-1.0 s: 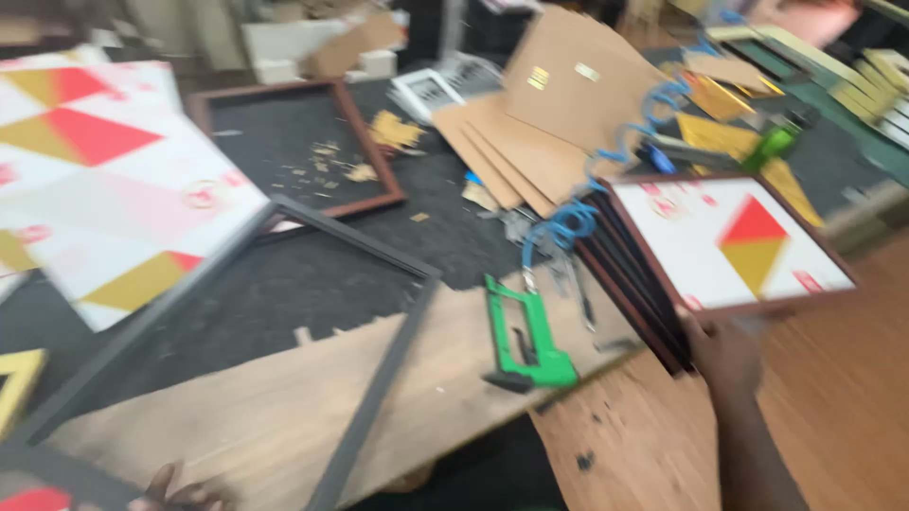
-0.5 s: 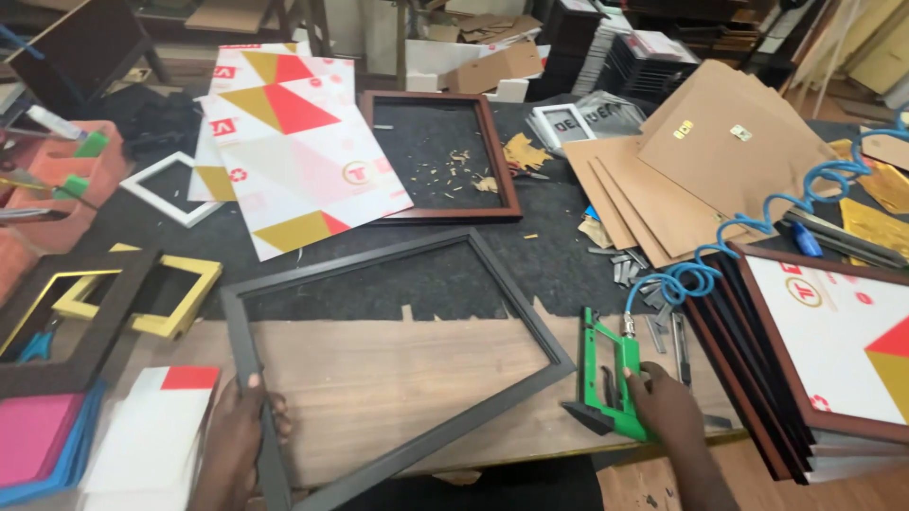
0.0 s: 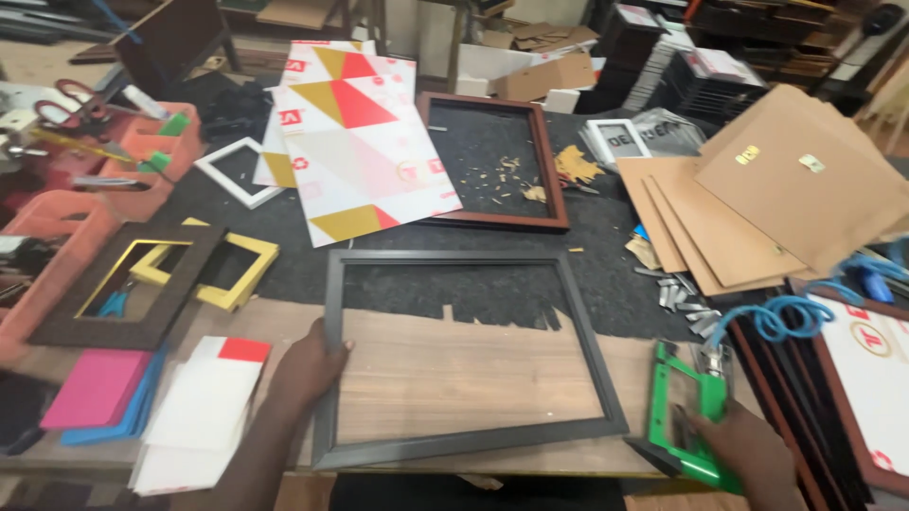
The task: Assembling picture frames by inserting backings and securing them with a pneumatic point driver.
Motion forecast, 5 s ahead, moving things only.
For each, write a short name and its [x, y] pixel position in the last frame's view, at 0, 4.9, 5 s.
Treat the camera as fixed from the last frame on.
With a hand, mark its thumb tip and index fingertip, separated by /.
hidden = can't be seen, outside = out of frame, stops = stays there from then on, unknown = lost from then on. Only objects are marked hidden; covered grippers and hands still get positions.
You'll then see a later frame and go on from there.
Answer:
dark gray picture frame: [463, 352] [467, 328] [467, 328]
translucent sheet with pale printed film: [364, 159] outside outside
left hand: [350, 343]/[329, 321] outside outside
right hand: [684, 413]/[719, 417] [749, 417]/[742, 408] [730, 423]/[724, 414]

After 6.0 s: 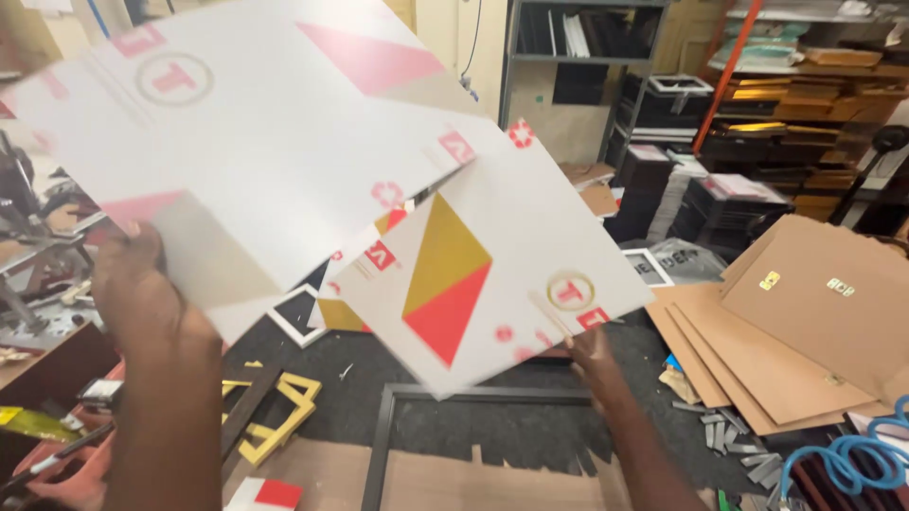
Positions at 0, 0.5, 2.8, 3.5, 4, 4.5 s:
dark gray picture frame: [504, 476] [504, 476] [504, 476] [504, 476] [473, 409] [491, 418]
translucent sheet with pale printed film: [256, 149] [287, 165] hidden [518, 462] stops
sheet with bright red and gold printed film: [476, 263] [422, 280] [412, 276] stops
left hand: [146, 226]/[141, 197] [186, 256]/[186, 226] unknown
right hand: [567, 345]/[584, 319] [516, 315]/[507, 313] [528, 264]/[513, 268] [660, 492]/[655, 465] [659, 498]/[658, 473] [655, 493]/[657, 473]

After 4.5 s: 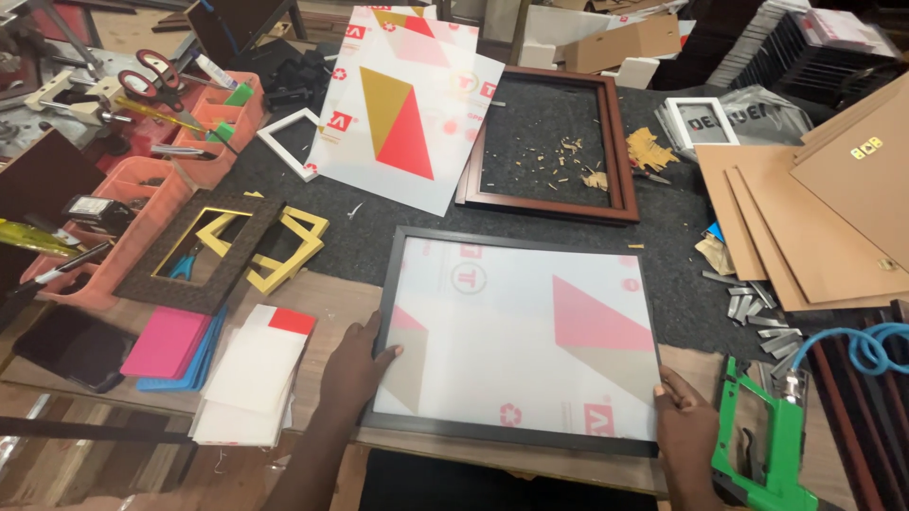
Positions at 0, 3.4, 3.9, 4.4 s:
dark gray picture frame: [517, 336] [525, 316] stops
translucent sheet with pale printed film: [517, 338] [525, 316] stops
large brown backing board with brass hangers: hidden outside outside [614, 355]
right hand: [655, 389]/[662, 370] outside outside [839, 355]/[832, 339]

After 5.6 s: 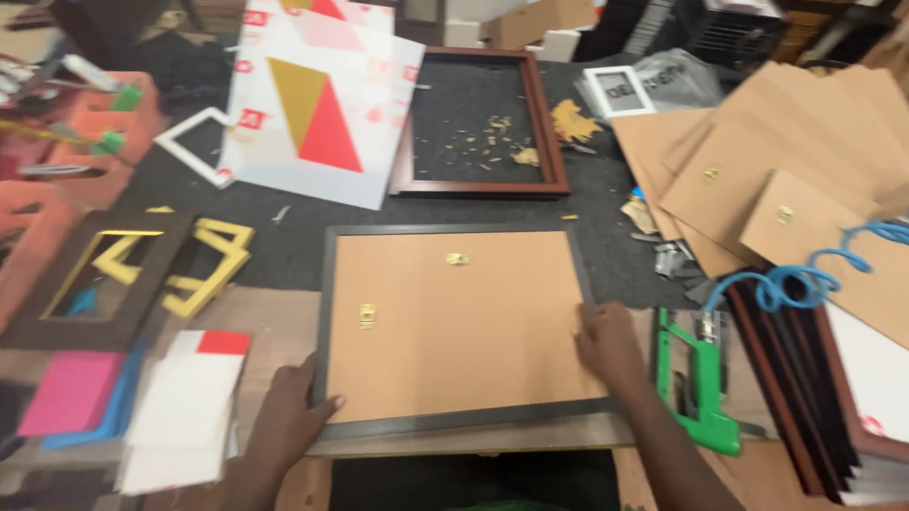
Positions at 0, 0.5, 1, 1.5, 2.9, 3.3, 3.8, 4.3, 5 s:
dark gray picture frame: [460, 326] [467, 327] [488, 324] [500, 319] [487, 301] [482, 298] [481, 299] [472, 307] [482, 337]
green pneumatic point driver: [692, 380] [693, 385] [688, 353] [428, 309] [388, 322] [395, 263] [382, 198] [522, 254] [694, 364]
large brown backing board with brass hangers: [460, 326] [472, 325] [481, 329] [475, 329] [458, 302] [453, 295] [450, 293] [447, 302] [481, 345]
left hand: [342, 402]/[317, 354] [342, 392]/[321, 352] [359, 370]/[348, 324] [369, 378]/[353, 343] [369, 370]/[358, 340] [368, 371]/[359, 340] [366, 370]/[358, 341] [360, 347]/[350, 327] [370, 300]/[380, 308]
right hand: [578, 334]/[582, 317] [696, 380]/[724, 374] [691, 355]/[702, 322] [446, 313]/[454, 290] [416, 340]/[416, 309] [423, 285]/[424, 253] [415, 217]/[409, 184] [540, 264]/[544, 250] [695, 369]/[714, 354]

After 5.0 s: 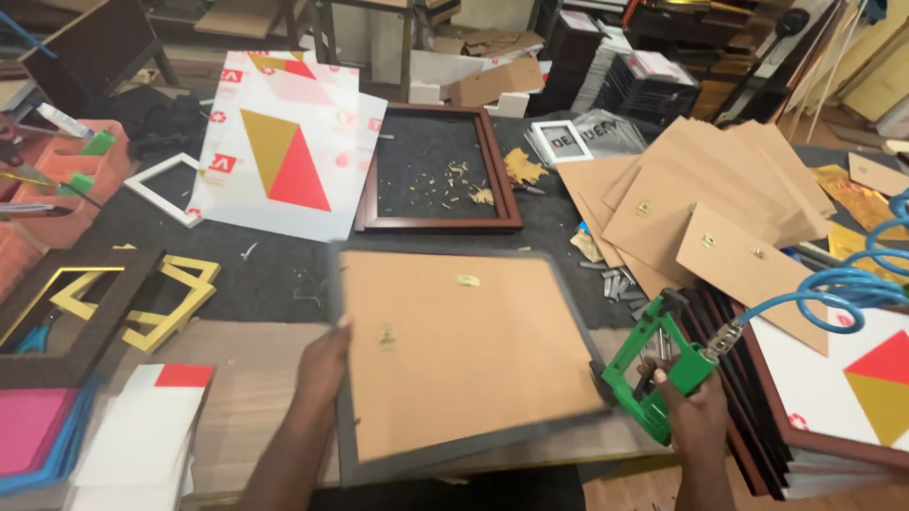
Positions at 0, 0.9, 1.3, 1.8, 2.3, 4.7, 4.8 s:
dark gray picture frame: [462, 355] [516, 389] [508, 379] [511, 392] stops
green pneumatic point driver: [656, 369] [448, 402] [415, 387] [454, 357] [459, 374] [500, 369] [512, 371]
large brown backing board with brass hangers: [462, 355] [516, 389] [508, 379] [511, 394] stops
left hand: [352, 325]/[360, 335] [385, 436]/[379, 432] [376, 440]/[365, 420] [389, 440]/[381, 424] [408, 388]/[406, 375] [426, 368]/[440, 341] [449, 372]/[453, 340]
right hand: [659, 376]/[674, 361] [461, 422]/[461, 396] [433, 407]/[438, 381] [463, 380]/[473, 348] [575, 359]/[555, 372] unknown

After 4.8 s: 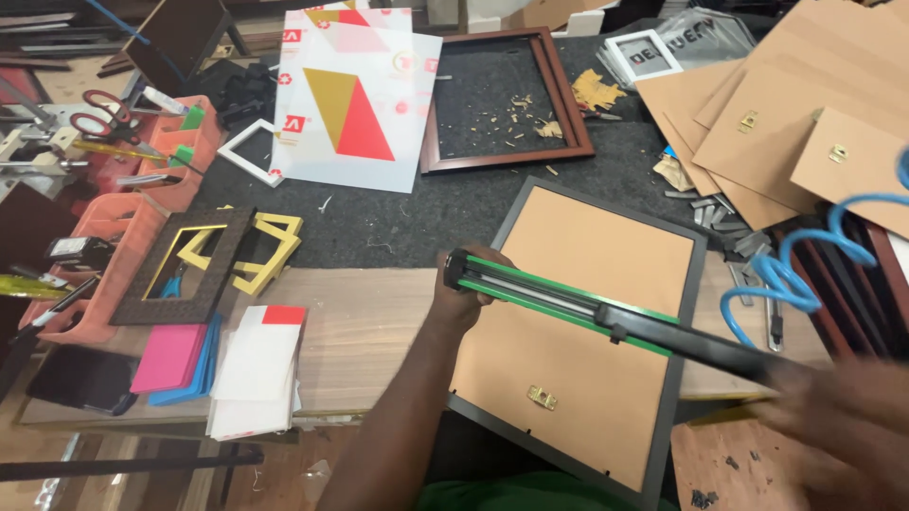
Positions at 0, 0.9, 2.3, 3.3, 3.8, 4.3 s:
green pneumatic point driver: [561, 302] [689, 268] [612, 254] outside outside outside
left hand: [494, 303]/[500, 275] [705, 226]/[715, 237] [548, 243]/[577, 237] [713, 454]/[720, 502] [685, 431]/[698, 471] [687, 437]/[700, 473]

